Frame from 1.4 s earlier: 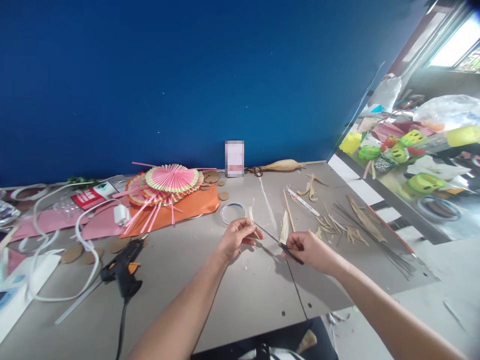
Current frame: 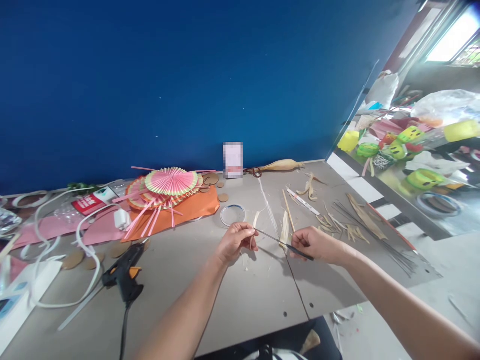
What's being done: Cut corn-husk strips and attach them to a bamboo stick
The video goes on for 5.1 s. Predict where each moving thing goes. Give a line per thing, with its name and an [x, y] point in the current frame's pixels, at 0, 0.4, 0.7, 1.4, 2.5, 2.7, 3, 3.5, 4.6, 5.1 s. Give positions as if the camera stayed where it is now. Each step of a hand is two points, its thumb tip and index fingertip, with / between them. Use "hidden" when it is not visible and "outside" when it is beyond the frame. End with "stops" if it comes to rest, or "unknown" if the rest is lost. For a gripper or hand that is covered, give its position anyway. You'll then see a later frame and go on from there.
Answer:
small corn-husk piece: [255, 222] [256, 222] [257, 224] [256, 218] [249, 224] [249, 224] [249, 228] stops
left hand: [254, 231]/[256, 236] [255, 234]/[257, 238] [255, 233]/[256, 237] [251, 224]/[247, 225] [251, 225]/[246, 227] [252, 227]/[246, 228] [255, 232]/[250, 233] [256, 232]/[251, 234] stops
right hand: [295, 251]/[298, 256] [298, 252]/[301, 256] [295, 251]/[301, 254] [286, 248]/[290, 252] [283, 253]/[288, 256] [285, 253]/[290, 256] [289, 256]/[299, 253] [291, 254]/[299, 253] [288, 252]/[295, 251] [285, 248]/[292, 249]

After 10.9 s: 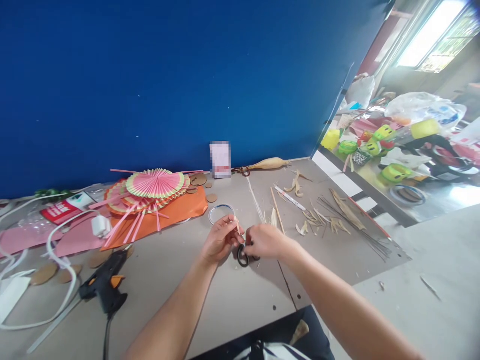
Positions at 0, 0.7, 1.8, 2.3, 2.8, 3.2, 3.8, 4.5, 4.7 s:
bamboo stick: [277, 210] [253, 204] [225, 216] [232, 212] [225, 217] [224, 217] [250, 197] [281, 216] [288, 202]
small corn-husk piece: [235, 220] [242, 220] [247, 225] [251, 230] [250, 220] [247, 226] [248, 218] hidden hidden
left hand: [238, 222]/[237, 224] [245, 226]/[243, 226] [249, 228]/[249, 232] [250, 232]/[251, 236] [247, 227]/[248, 232] [250, 231]/[251, 233] [247, 227]/[247, 232] [248, 227]/[248, 229] [248, 226]/[248, 228]
right hand: [251, 243]/[253, 241] [269, 224]/[269, 228] [247, 224]/[254, 236] [255, 226]/[262, 235] [257, 227]/[256, 232] [246, 225]/[253, 240] [247, 224]/[250, 224] [302, 230]/[304, 233] [302, 221]/[304, 218]

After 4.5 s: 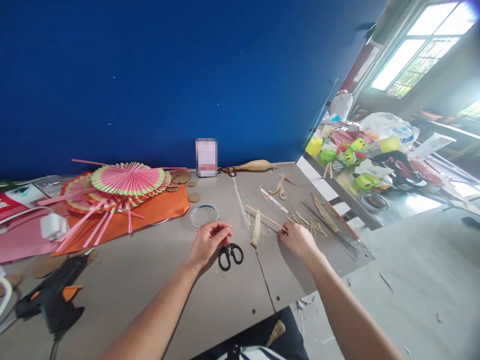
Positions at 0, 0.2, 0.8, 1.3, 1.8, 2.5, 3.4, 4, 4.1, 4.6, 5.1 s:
black-handled scissors: [229, 251] [229, 251] [229, 251] [229, 251] [227, 245] [223, 253] [227, 245] [228, 243] [233, 239] [248, 239] [247, 238]
bamboo stick: [265, 217] [272, 204] [247, 196] [236, 202] [256, 203] stops
thin corn-husk strip: hidden [289, 220] [237, 217] [214, 218] [219, 219] [214, 210] [219, 213] [215, 216] [215, 216] [222, 215] [226, 218]
left hand: [231, 228]/[231, 231] [231, 228]/[231, 230] [233, 228]/[234, 226] [221, 220]/[224, 224] [212, 215]/[215, 217] [203, 214]/[206, 215] [208, 215]/[210, 216] [209, 216]/[210, 218] [212, 216]/[212, 219] [221, 223]/[226, 223] [223, 229]/[230, 226]
right hand: [284, 231]/[285, 234] [284, 223]/[286, 220] [243, 222]/[243, 226] [242, 226]/[243, 225] [232, 256]/[238, 254] [219, 258]/[224, 263] [222, 249]/[226, 254] [225, 248]/[229, 256] [229, 246]/[232, 252] [249, 246]/[258, 251] [249, 243]/[258, 249]

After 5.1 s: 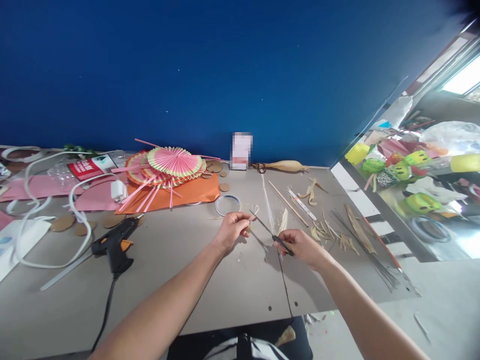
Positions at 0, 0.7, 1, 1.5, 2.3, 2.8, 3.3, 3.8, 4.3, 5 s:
black-handled scissors: [274, 236] [275, 235] [272, 235] [272, 238] [266, 244] [267, 244] stops
thin corn-husk strip: [254, 212] [250, 212] stops
left hand: [250, 222]/[256, 221] [250, 214]/[253, 216] [247, 211]/[248, 210] [246, 210]/[246, 209] [246, 210]/[243, 213] [246, 210]/[244, 213] stops
right hand: [275, 242]/[283, 250] [273, 240]/[280, 250] [270, 241]/[275, 249] [269, 244]/[273, 251] [262, 251]/[273, 257] [264, 250]/[274, 258] [262, 251]/[274, 257] [264, 250]/[274, 257] [266, 251]/[276, 257] [266, 250]/[280, 257]

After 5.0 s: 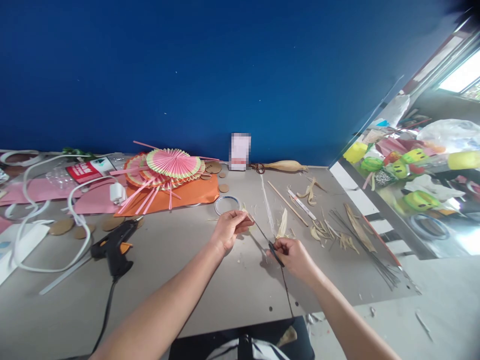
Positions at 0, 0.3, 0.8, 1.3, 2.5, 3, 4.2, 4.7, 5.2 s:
black-handled scissors: [270, 244] [270, 244] [272, 243] [272, 242] [276, 239] [277, 237] [277, 239] stops
thin corn-husk strip: [246, 211] [246, 211] [247, 212] [247, 214] [250, 217] stops
left hand: [248, 213]/[246, 216] [248, 212]/[246, 217] [249, 214]/[248, 218] [251, 214]/[249, 219] [254, 219]/[253, 224] [255, 221]/[253, 225] stops
right hand: [266, 251]/[280, 257] [267, 250]/[280, 257] [267, 251]/[282, 255] [270, 251]/[282, 254] [277, 248]/[288, 253] [277, 244]/[287, 250] [277, 245]/[286, 254] [279, 249]/[286, 253] [280, 252]/[288, 255]

